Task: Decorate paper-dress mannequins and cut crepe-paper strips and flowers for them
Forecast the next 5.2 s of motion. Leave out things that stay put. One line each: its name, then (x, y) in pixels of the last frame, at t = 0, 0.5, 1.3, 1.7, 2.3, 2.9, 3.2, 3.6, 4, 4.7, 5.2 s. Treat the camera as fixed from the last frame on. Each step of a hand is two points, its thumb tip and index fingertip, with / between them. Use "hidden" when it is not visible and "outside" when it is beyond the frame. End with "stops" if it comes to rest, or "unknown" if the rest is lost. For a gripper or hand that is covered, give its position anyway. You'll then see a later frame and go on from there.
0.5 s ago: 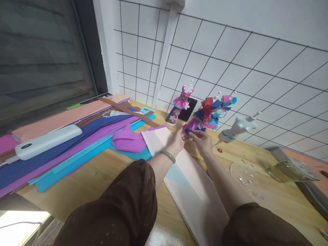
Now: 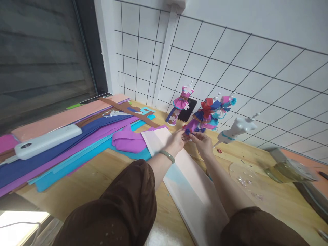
right hand: (190, 134)/(190, 134) (190, 136)/(190, 134) (190, 138)/(189, 133) (191, 141)/(189, 137) (194, 134)/(193, 131) (194, 128)/(195, 126) (195, 127)/(194, 126) (195, 126)/(194, 126) (194, 128)/(195, 126) (196, 132)/(196, 130) (194, 126)/(195, 127)

